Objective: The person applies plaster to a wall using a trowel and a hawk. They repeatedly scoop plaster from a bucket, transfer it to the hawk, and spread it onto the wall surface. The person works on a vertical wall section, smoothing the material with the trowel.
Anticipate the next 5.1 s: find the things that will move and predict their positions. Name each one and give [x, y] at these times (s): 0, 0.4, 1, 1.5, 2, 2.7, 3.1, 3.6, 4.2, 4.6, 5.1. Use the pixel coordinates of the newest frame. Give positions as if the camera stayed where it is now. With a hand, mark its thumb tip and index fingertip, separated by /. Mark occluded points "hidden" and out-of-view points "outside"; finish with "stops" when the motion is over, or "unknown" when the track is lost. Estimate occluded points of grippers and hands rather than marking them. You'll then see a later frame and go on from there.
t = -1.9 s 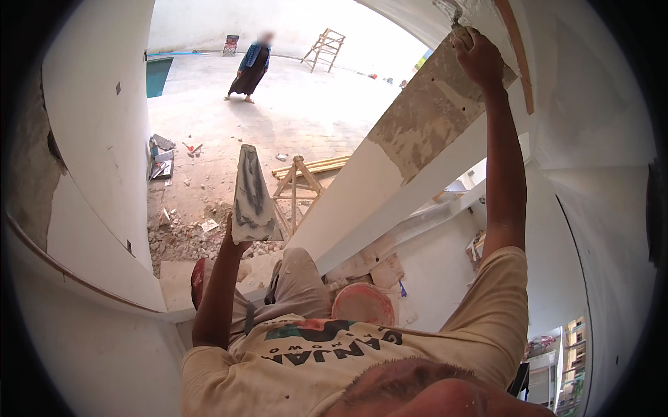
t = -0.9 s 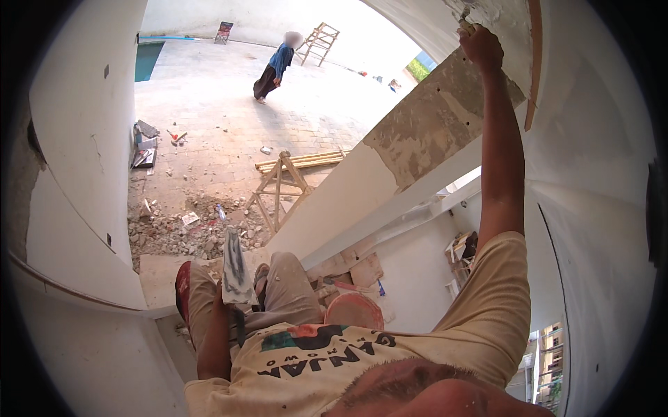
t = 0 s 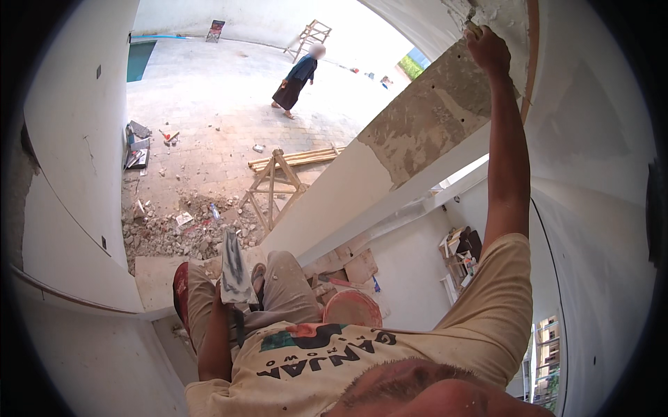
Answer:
large flat steel plastering trowel (hawk) with black handle: [235, 271] [234, 270] [232, 266] [228, 262] [265, 243] [319, 264] [338, 284] [335, 287] [337, 289] [346, 290] [360, 297]
small pointed trowel with wooden handle: [469, 20] [461, 21] [492, 19] [535, 20] [402, 199] [378, 328] [365, 331] [364, 325] [359, 329] [350, 341] [331, 350]
left hand: [223, 274]/[233, 269] [220, 275]/[231, 271] [222, 270]/[230, 264] [225, 267]/[232, 257] [277, 267]/[273, 239] [322, 275]/[328, 253] [333, 291]/[339, 277] [333, 292]/[337, 286] [331, 289]/[333, 293] [339, 291]/[340, 294] [351, 297]/[355, 298]
right hand: [467, 31]/[479, 28] [460, 38]/[474, 31] [487, 36]/[502, 32] [524, 47]/[537, 40] [402, 230]/[404, 218] [381, 341]/[386, 332] [369, 343]/[371, 342] [368, 345]/[370, 340] [361, 349]/[366, 339] [350, 356]/[355, 349] [340, 361]/[335, 360]

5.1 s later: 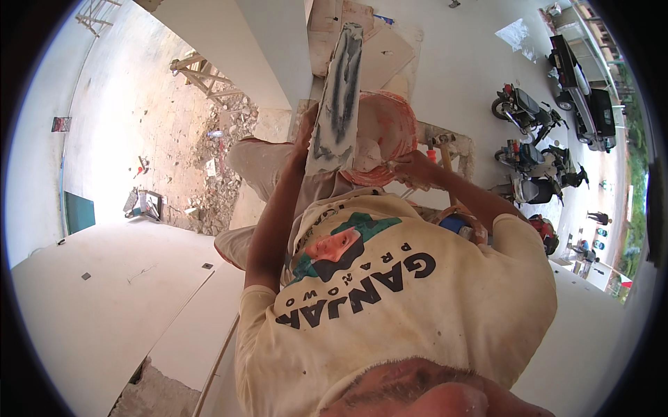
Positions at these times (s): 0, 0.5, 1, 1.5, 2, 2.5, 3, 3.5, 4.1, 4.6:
large flat steel plastering trowel (hawk) with black handle: [338, 102] [296, 111] [298, 118] [320, 122] [302, 116] [274, 115] [244, 119] [183, 198] [138, 270] [84, 388]
small pointed trowel with wooden handle: [378, 164] [374, 143] [380, 132] [361, 133] [345, 139] [377, 140] [364, 136] hidden hidden hidden
left hand: [325, 118]/[336, 105] [286, 119]/[301, 112] [284, 126]/[298, 124] [324, 142]/[322, 121] [322, 131]/[315, 107] [302, 128]/[298, 106] [279, 131]/[251, 103] [219, 195]/[182, 181] [173, 325]/[182, 291] unknown
right hand: [396, 170]/[391, 168] [400, 161]/[395, 164] [410, 159]/[400, 148] [373, 177]/[377, 151] [359, 183]/[363, 159] [394, 182]/[397, 159] [357, 127]/[355, 124] [189, 177]/[176, 184] [127, 247]/[119, 270] [60, 361]/[65, 377]

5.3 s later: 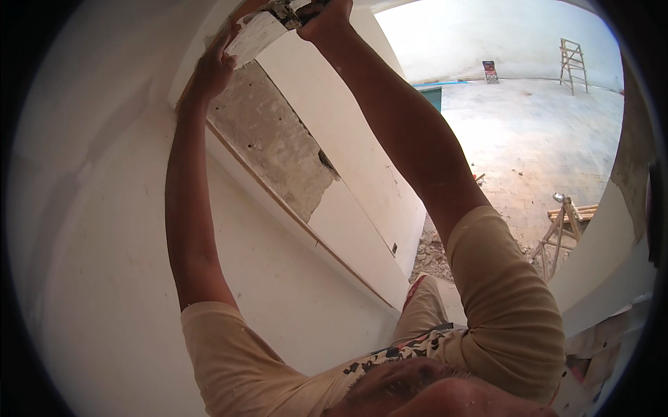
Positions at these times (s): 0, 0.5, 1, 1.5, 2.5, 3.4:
large flat steel plastering trowel (hawk) with black handle: [287, 13] [334, 4] [393, 2] [462, 12] outside outside
left hand: [234, 56]/[229, 27] [239, 54]/[226, 26] [242, 53]/[227, 24] [242, 79]/[226, 56] [251, 124]/[227, 120] [253, 123]/[231, 119]
right hand: outside outside outside [512, 3]/[501, 2] outside outside

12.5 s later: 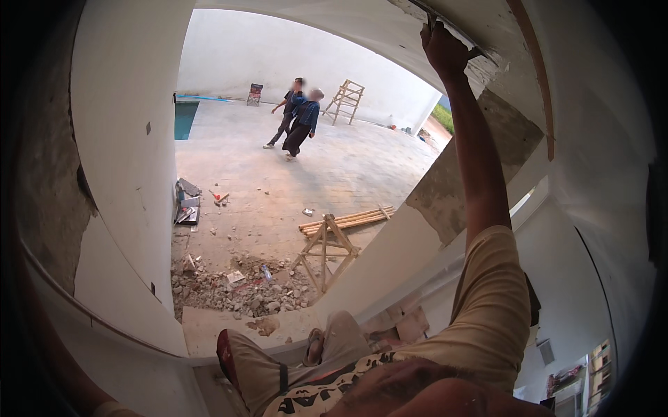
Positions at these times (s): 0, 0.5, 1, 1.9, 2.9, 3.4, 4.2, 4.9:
large flat steel plastering trowel (hawk) with black handle: [455, 31] [548, 63] [432, 248] [386, 302] [356, 314] [352, 312] [358, 302] [360, 306]
right hand: [422, 28]/[437, 36] [517, 43]/[534, 47] [418, 269]/[418, 271] [385, 329]/[395, 316] [346, 335]/[354, 327] [343, 334]/[350, 326] [351, 326]/[357, 318] [352, 329]/[357, 323]

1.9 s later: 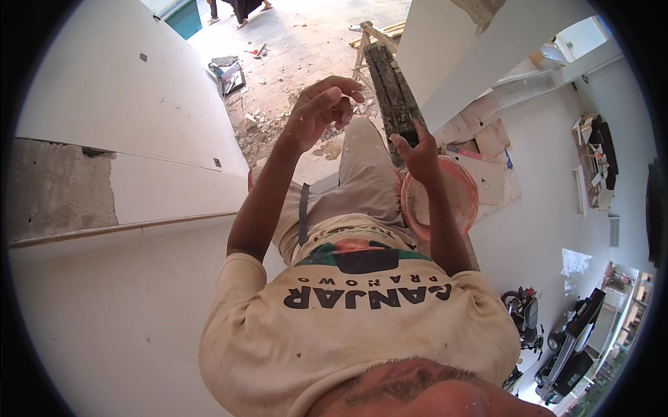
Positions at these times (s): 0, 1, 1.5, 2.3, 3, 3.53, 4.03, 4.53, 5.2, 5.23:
large flat steel plastering trowel (hawk) with black handle: [395, 99] [355, 118] [349, 116] [354, 103] [356, 107] [376, 102] [393, 139] [417, 160] [432, 165] [433, 166]
small pointed trowel with wooden handle: hidden hidden hidden hidden [442, 209] [442, 209] [439, 215] [448, 212] [452, 220] [456, 219]
left hand: [336, 89]/[359, 88] [257, 76]/[296, 68] [249, 83]/[284, 74] [262, 97]/[292, 95] [347, 125]/[352, 126] [357, 113]/[370, 114] [381, 130]/[393, 132] [413, 149]/[421, 155] [428, 161]/[437, 166] [429, 161]/[438, 166]
right hand: [395, 135]/[414, 117] [346, 145]/[355, 134] [341, 145]/[349, 134] [348, 133]/[356, 123] [349, 137]/[356, 129] [376, 154]/[386, 139] [442, 224]/[452, 219] [456, 237]/[468, 231] [463, 253]/[461, 237] [466, 251]/[464, 235]

